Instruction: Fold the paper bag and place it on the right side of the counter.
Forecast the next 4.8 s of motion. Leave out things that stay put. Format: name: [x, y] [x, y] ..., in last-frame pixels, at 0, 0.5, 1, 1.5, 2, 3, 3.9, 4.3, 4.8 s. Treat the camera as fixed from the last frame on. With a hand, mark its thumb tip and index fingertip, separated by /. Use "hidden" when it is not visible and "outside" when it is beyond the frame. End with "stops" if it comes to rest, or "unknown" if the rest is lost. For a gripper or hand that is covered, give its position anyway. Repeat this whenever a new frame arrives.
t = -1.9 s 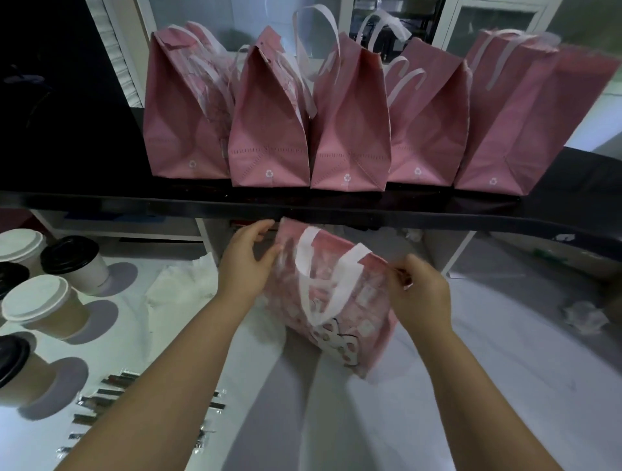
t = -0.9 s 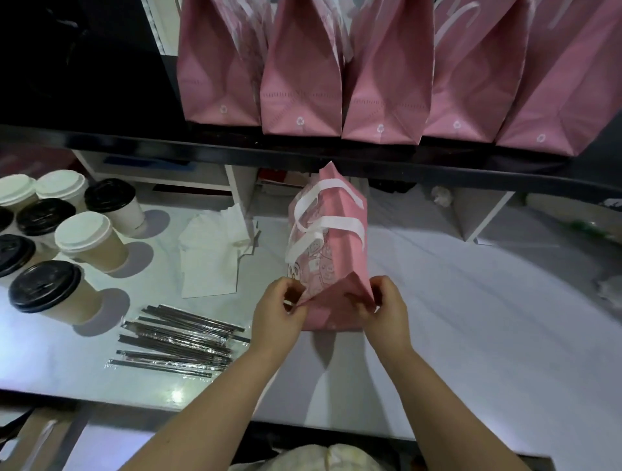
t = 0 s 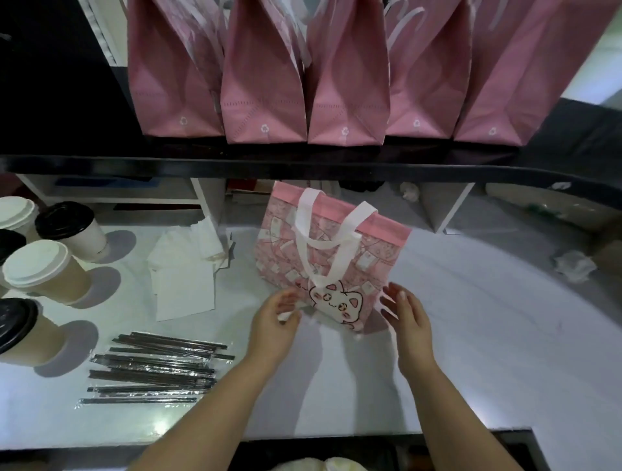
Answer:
pink cat-print bag with folded top: [330, 257] [343, 266] [347, 266] [391, 253] outside hidden hidden hidden hidden
left hand: [300, 310]/[298, 289] [269, 281]/[271, 265] [278, 286]/[276, 276] [314, 256]/[318, 250] outside unknown
right hand: [396, 293]/[391, 285] [373, 306]/[378, 298] [384, 325]/[384, 321] [439, 334]/[438, 327] outside unknown

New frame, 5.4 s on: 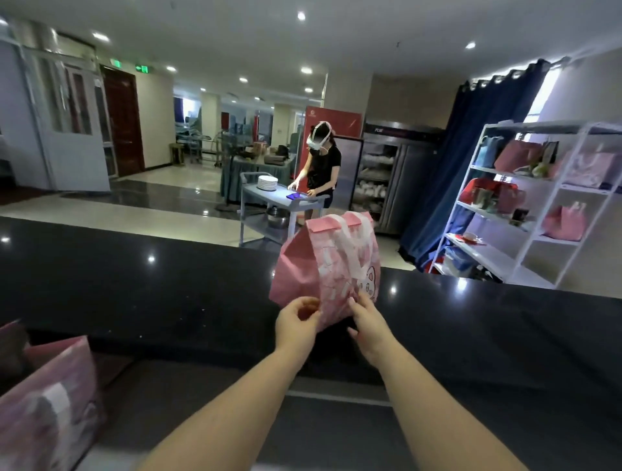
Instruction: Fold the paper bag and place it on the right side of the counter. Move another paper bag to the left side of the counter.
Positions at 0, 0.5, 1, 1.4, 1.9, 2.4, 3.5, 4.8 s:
pink cat-print bag with folded top: [328, 269] [360, 276] [393, 277] [393, 279] [388, 281] [407, 290] [398, 310] hidden
left hand: [321, 311]/[322, 301] [330, 291]/[307, 253] [371, 287]/[359, 265] [363, 279]/[362, 269] [356, 311]/[355, 302] [374, 330]/[370, 329] [131, 402]/[125, 375] unknown
right hand: [346, 300]/[349, 284] [356, 295]/[371, 277] [397, 289]/[410, 271] [404, 284]/[411, 280] [392, 314]/[402, 316] [431, 337]/[434, 333] [187, 386]/[179, 354] outside

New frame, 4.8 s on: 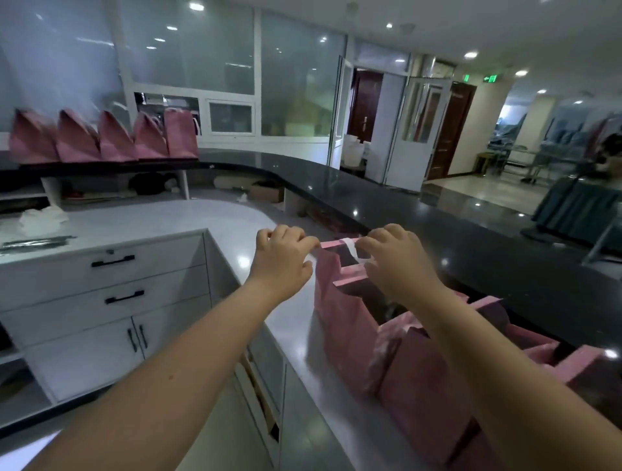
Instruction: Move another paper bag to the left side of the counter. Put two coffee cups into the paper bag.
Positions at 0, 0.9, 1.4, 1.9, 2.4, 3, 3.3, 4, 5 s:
open pink cat-print bag: [335, 272] [361, 281] [348, 281] [257, 233] [178, 222] [130, 208] [128, 220] [157, 225] [157, 225]
left hand: [308, 259]/[313, 242] [345, 264]/[345, 261] [312, 241]/[307, 238] [206, 192]/[203, 188] [120, 175]/[118, 172] [90, 166]/[91, 165] [91, 180]/[93, 177] outside outside
right hand: [366, 263]/[358, 246] [398, 260]/[395, 254] [368, 229]/[363, 229] [261, 191]/[261, 189] [177, 175]/[177, 171] [146, 167]/[145, 165] [138, 172]/[140, 172] [34, 178]/[29, 173] outside

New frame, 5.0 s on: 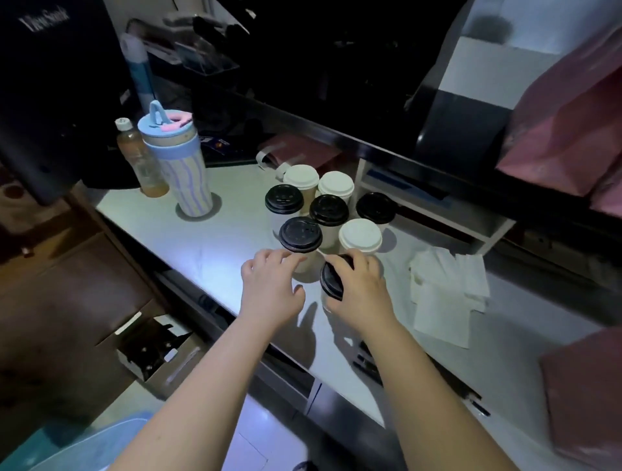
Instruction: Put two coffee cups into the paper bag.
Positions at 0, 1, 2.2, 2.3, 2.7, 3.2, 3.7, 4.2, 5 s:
open pink cat-print bag: [585, 400] [598, 420] [588, 406] [588, 408] [587, 405] [586, 406] [590, 406] [574, 401] [574, 401]
brown coffee cup with black lid: [335, 279] outside outside outside outside outside outside hidden hidden
left hand: [298, 284]/[303, 255] outside outside outside outside outside outside outside [284, 253]/[290, 230]
right hand: [328, 294]/[328, 254] outside outside outside outside outside outside outside [294, 265]/[295, 222]

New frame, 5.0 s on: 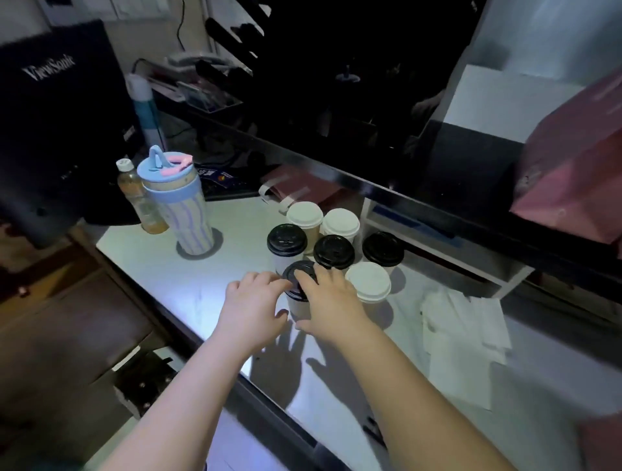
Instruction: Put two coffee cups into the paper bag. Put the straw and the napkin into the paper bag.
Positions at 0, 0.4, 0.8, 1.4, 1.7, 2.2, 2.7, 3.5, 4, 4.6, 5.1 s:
open pink cat-print bag: [603, 445] [603, 445] [603, 445] [603, 445] outside outside outside outside outside stops
paper coffee cup with black lid: [300, 286] [296, 288] [302, 295] outside outside outside outside hidden hidden hidden hidden
left hand: [287, 306]/[293, 279] [256, 309]/[260, 284] [264, 311]/[268, 285] [620, 341]/outside outside outside outside outside outside [410, 371]/[413, 350] [382, 374]/[388, 362]
right hand: [297, 318]/[299, 270] [293, 296]/[291, 262] [297, 307]/[295, 276] outside outside outside outside outside outside [455, 399]/[446, 382] [424, 404]/[425, 404]

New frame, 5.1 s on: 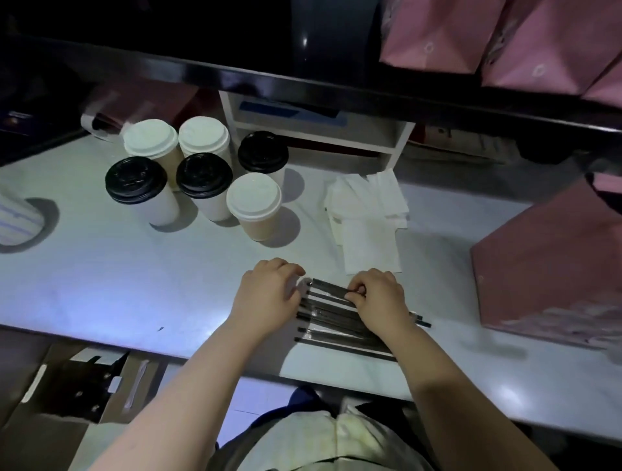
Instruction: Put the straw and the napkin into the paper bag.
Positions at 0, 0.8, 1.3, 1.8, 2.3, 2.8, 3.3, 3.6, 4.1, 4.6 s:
open pink cat-print bag: [554, 272] [554, 272] [554, 272] [554, 272] [578, 275] [586, 275] stops
pair of wrapped black straws: [355, 296] [367, 285] [425, 239] outside outside hidden hidden hidden hidden hidden
white paper napkin: [370, 246] [370, 246] [370, 246] [370, 246] [370, 246] [370, 246] [370, 246] [370, 246] [370, 246] [371, 233]
left hand: [297, 286]/[302, 271] [304, 276]/[311, 262] [357, 237]/[363, 219] outside outside outside [485, 191]/[490, 162] [367, 215]/[368, 193] [332, 241]/[336, 225] [338, 214]/[344, 196]
right hand: [346, 292]/[347, 292] [356, 289]/[360, 293] [407, 233]/[413, 238] outside outside outside [538, 193]/[526, 175] [427, 218]/[418, 205] [378, 240]/[396, 230] [379, 232]/[386, 227]

